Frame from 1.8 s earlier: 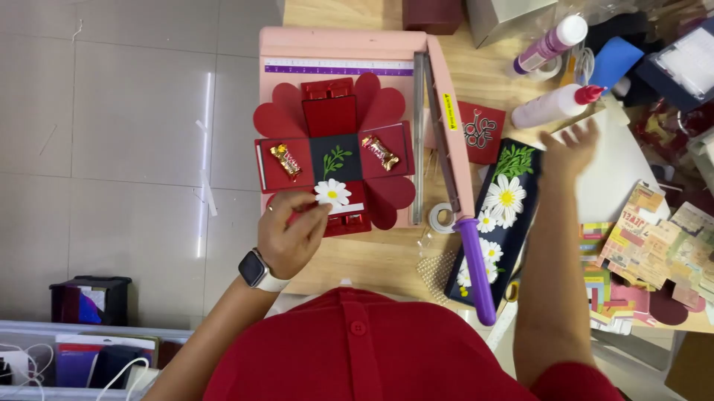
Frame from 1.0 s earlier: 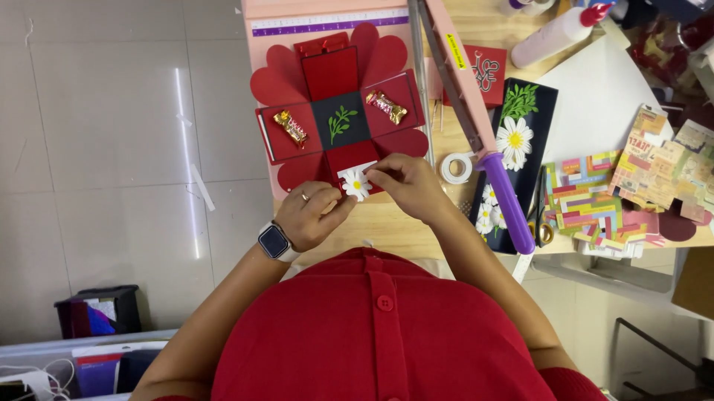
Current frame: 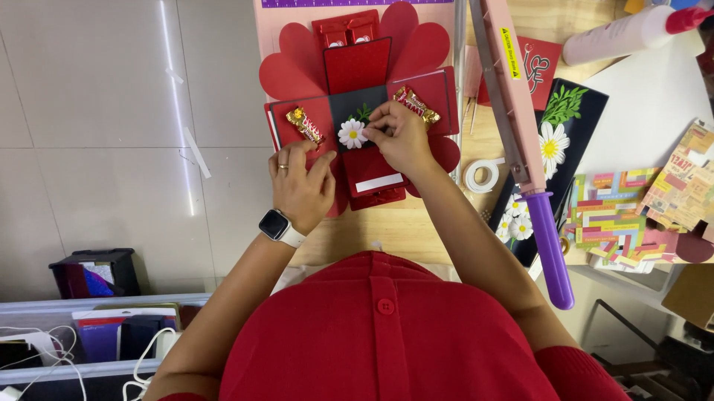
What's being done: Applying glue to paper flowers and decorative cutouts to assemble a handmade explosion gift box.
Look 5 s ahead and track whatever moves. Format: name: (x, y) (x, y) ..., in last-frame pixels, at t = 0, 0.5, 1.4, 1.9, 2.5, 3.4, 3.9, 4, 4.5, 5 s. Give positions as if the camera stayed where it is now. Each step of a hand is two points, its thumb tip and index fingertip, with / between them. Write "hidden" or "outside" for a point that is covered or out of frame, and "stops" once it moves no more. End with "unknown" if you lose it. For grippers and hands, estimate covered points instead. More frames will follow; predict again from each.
small white paper daisy: (353, 134) (350, 132) (352, 132) (354, 131) (354, 133) (356, 133) (357, 135) (358, 136) (350, 148) (350, 148)
left hand: (323, 166)/(332, 156) (332, 164)/(346, 139) (334, 164)/(351, 136) (336, 162)/(351, 137) (336, 164)/(352, 137) (333, 165)/(352, 137) (332, 164)/(352, 138) (332, 164)/(352, 139) (308, 155)/(319, 114) (266, 173)/(267, 158)
right hand: (368, 132)/(371, 119) (365, 131)/(368, 119) (365, 130)/(369, 118) (412, 127)/(416, 121) (435, 137)/(438, 131) (457, 163)/(459, 159) (462, 168)/(464, 163) (462, 170)/(465, 165) (477, 181)/(483, 176) (475, 138)/(464, 127)

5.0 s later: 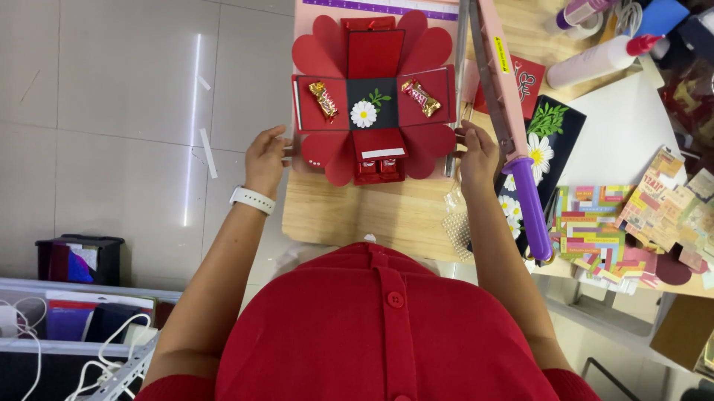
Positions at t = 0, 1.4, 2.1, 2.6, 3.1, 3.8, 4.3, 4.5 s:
left hand: (281, 140)/(284, 128) (305, 140)/(305, 73) (325, 135)/(320, 108) (367, 175)/(371, 172) (341, 165)/(340, 134) (298, 144)/(295, 88) (319, 149)/(319, 90) (328, 149)/(329, 94)
right hand: (470, 131)/(461, 122) (447, 144)/(451, 91) (450, 155)/(463, 130) (441, 173)/(453, 150) (453, 169)/(458, 149) (430, 146)/(434, 93) (413, 129)/(421, 88) (404, 131)/(414, 84)

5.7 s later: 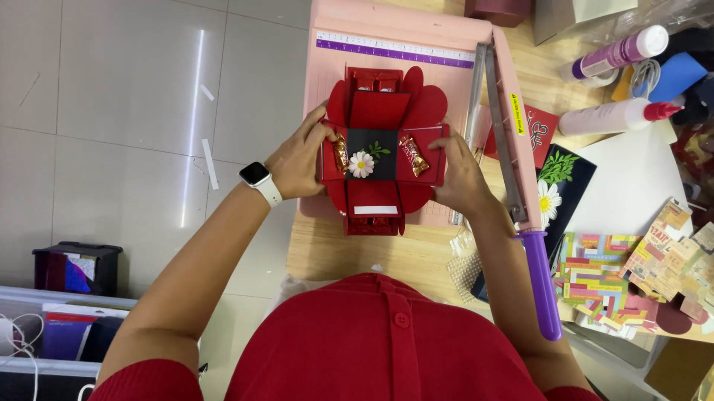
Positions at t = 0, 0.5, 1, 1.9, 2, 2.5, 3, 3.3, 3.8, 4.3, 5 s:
small white paper daisy: (360, 165) (357, 159) (356, 163) (346, 154) (344, 150) (339, 155) (331, 159) (336, 169) (335, 181) (337, 202) (336, 201)
red explosion gift box: (374, 155) (372, 149) (373, 150) (365, 146) (363, 143) (361, 146) (351, 153) (354, 162) (350, 170) (345, 195) (349, 199)
left hand: (330, 184)/(336, 140) (323, 188)/(344, 102) (334, 187)/(337, 129) (305, 123)/(351, 81) (309, 114)/(348, 74) (307, 128)/(340, 106) (291, 178)/(318, 113) (298, 192)/(316, 127) (300, 195)/(307, 143) (305, 217)/(301, 177) (311, 217)/(319, 196)
right hand: (415, 185)/(430, 147) (416, 175)/(420, 136) (405, 179)/(425, 120) (399, 183)/(410, 113) (398, 182)/(412, 115) (375, 196)/(390, 145) (371, 200)/(390, 160) (383, 204)/(398, 166) (397, 180)/(405, 161) (387, 195)/(394, 172) (382, 191)/(386, 180)

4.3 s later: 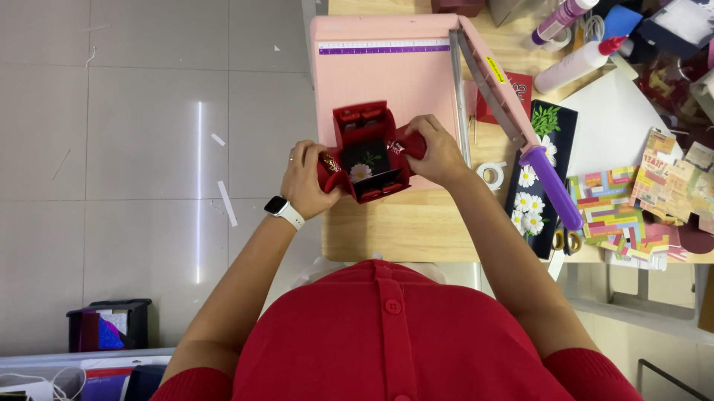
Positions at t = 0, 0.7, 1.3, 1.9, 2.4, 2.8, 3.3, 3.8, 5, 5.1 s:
small white paper daisy: (360, 174) (360, 171) (364, 165) (361, 164) (365, 167) (366, 171) (368, 170) (364, 171) (378, 137) (374, 134)
red explosion gift box: (368, 155) (371, 159) (374, 158) (371, 155) (373, 159) (378, 167) (377, 161) (374, 161) (378, 123) (378, 120)
left hand: (335, 190)/(327, 151) (341, 189)/(345, 163) (349, 188)/(359, 147) (343, 188)/(351, 136) (341, 182)/(350, 145) (343, 186)/(359, 158) (374, 198)/(343, 129) (367, 224)/(332, 138) (393, 165)/(335, 96) (395, 159)/(329, 100)
right hand: (403, 157)/(405, 134) (398, 157)/(399, 144) (403, 159)/(401, 143) (406, 159)/(404, 133) (407, 163)/(407, 141) (402, 161)/(405, 150) (395, 188)/(413, 114) (429, 173)/(405, 137) (426, 127)/(410, 113) (440, 129)/(407, 115)

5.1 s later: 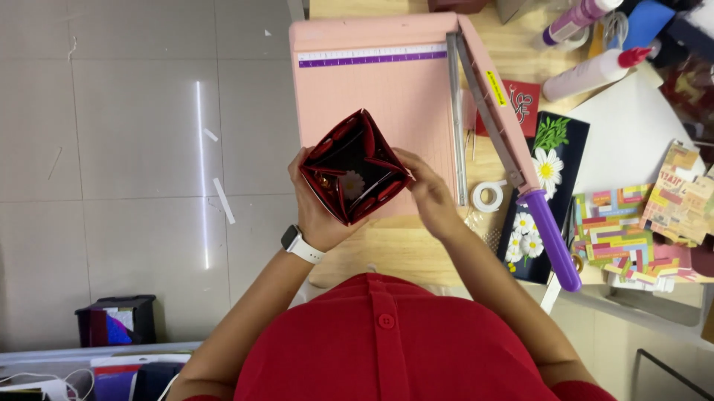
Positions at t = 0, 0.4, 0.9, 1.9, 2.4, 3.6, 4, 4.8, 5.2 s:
small white paper daisy: (351, 184) (353, 180) hidden hidden hidden (381, 208) (386, 237) hidden hidden
red explosion gift box: (356, 168) (361, 170) (396, 184) (352, 189) (353, 175) (377, 181) (385, 212) (371, 230) (367, 228)
red "I love you" box lid: (518, 107) (518, 107) (518, 107) (518, 107) (516, 109) (528, 162) (453, 200) (431, 222) (428, 232)
left hand: (374, 213)/(302, 147) (388, 211)/(303, 160) (378, 244)/(343, 185) (328, 225)/(338, 187) (340, 217)/(344, 171) (374, 239)/(331, 144) (377, 265)/(341, 167) (378, 278)/(359, 187) (384, 279)/(366, 188)
right hand: (423, 183)/(391, 156) (365, 256)/(423, 149) (408, 244)/(435, 139) (434, 257)/(461, 173) (520, 146)/(528, 80) (526, 232)/(533, 168) (442, 281)/(479, 138) (443, 290)/(462, 158) (437, 298)/(466, 166)

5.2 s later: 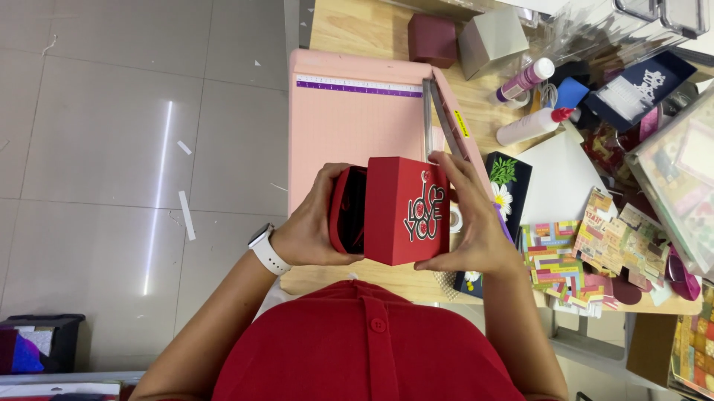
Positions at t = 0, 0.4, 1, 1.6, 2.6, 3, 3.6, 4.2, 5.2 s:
red explosion gift box: (355, 209) (346, 191) (334, 182) (326, 176) (337, 187) (342, 188) (344, 188) (344, 188) (346, 182)
red "I love you" box lid: (409, 211) (381, 177) (367, 164) (362, 170) (347, 171) stops
left hand: (366, 257)/(358, 171) (355, 227)/(338, 146) (338, 212)/(327, 146) (338, 203)/(325, 141) (343, 208)/(321, 134) (345, 219)/(320, 142) (329, 172)/(319, 137) (345, 211)/(323, 134) (331, 211)/(321, 138)
right hand: (413, 274)/(443, 155) (384, 229)/(402, 142) (372, 209)/(384, 134) (369, 216)/(375, 140) (351, 214)/(363, 140) (349, 214)/(358, 141) (346, 217)/(355, 147) (361, 223)/(379, 144) (357, 215)/(373, 146)

